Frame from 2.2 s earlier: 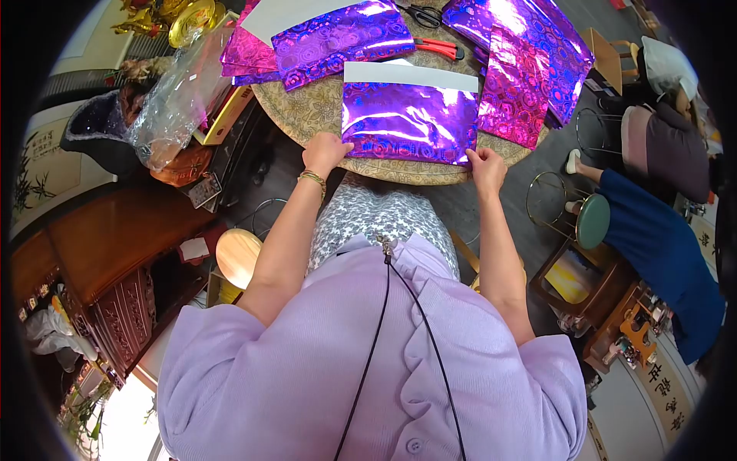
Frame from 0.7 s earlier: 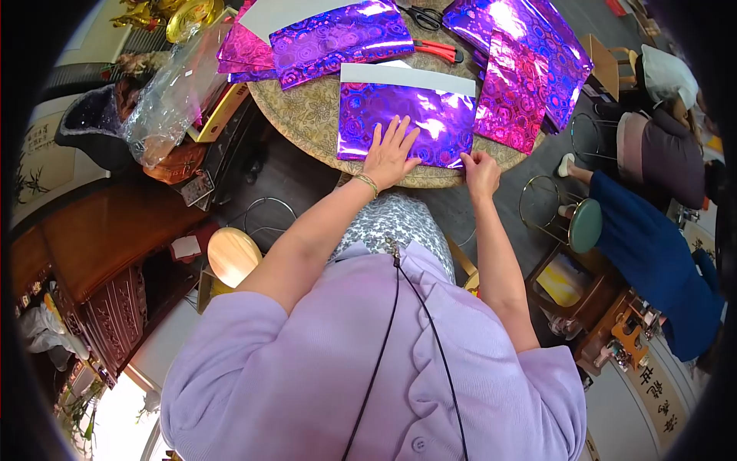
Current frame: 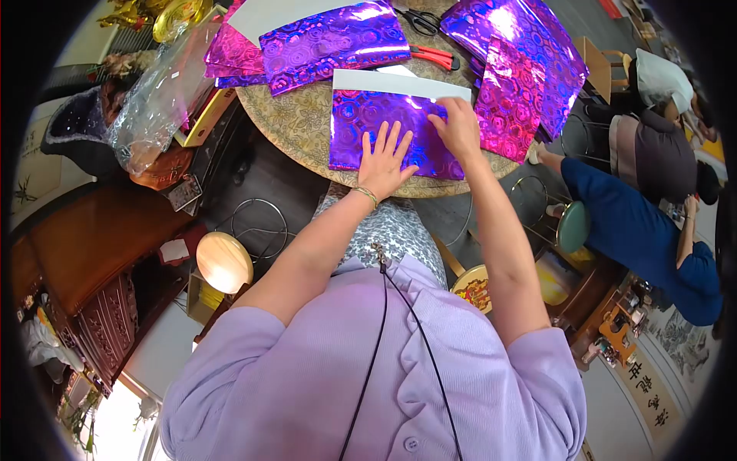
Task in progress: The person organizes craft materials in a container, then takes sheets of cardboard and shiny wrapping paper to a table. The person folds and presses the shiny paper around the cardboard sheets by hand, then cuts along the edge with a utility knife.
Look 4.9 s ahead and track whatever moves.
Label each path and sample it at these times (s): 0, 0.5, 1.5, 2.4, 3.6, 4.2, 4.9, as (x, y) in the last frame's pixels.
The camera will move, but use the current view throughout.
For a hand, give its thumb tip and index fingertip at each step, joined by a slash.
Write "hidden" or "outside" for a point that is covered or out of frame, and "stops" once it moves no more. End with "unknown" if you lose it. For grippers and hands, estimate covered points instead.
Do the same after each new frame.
right hand: (435, 118)/(442, 106) (420, 102)/(425, 102) (421, 101)/(426, 101) (421, 101)/(424, 103) (447, 74)/(453, 64) (462, 103)/(469, 108) (464, 103)/(473, 114)

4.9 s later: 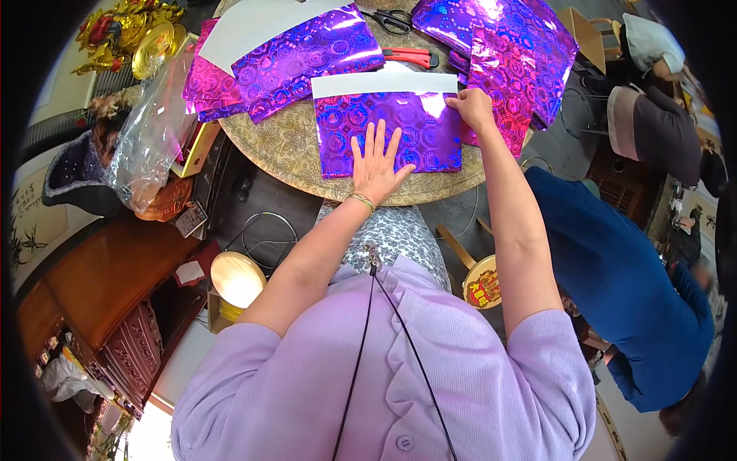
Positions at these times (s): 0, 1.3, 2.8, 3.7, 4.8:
left hand: (413, 165)/(397, 128) (401, 166)/(389, 129) (380, 175)/(372, 133) (362, 174)/(358, 148) (340, 178)/(326, 182)
right hand: (448, 100)/(459, 110) (408, 168)/(413, 169) (452, 174)/(469, 171) (382, 174)/(388, 165) (387, 174)/(400, 167)

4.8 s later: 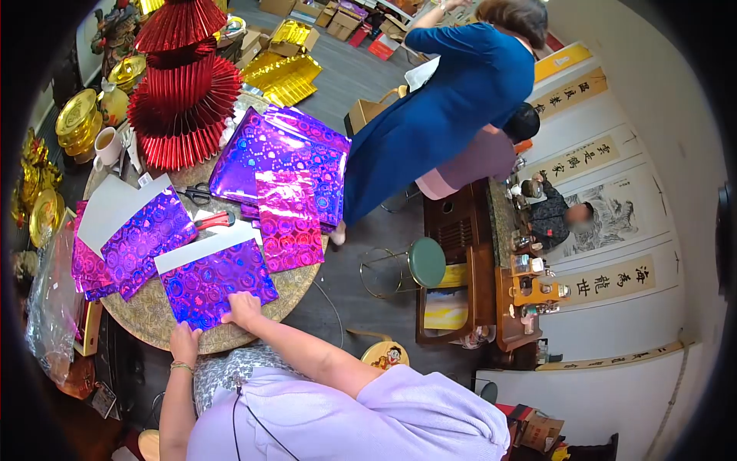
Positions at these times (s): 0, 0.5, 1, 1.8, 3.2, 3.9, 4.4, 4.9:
folded purple holographic wrapping paper: (215, 280) (215, 279) (216, 280) (205, 270) (229, 282) (230, 284) stops
red utility knife: (213, 220) (213, 220) (213, 220) (210, 213) (311, 287) (299, 293) (303, 311) (300, 311)
left hand: (197, 334)/(189, 340) (191, 337)/(183, 340) (188, 338)/(176, 337) (190, 314)/(183, 306) (259, 323)/(255, 283) unknown
right hand: (228, 321)/(235, 311) (239, 316)/(248, 308) (260, 306)/(267, 292) (216, 229)/(218, 218) (317, 290)/(321, 292) (304, 296)/(310, 294) (308, 313)/(313, 312) (304, 314)/(307, 313)

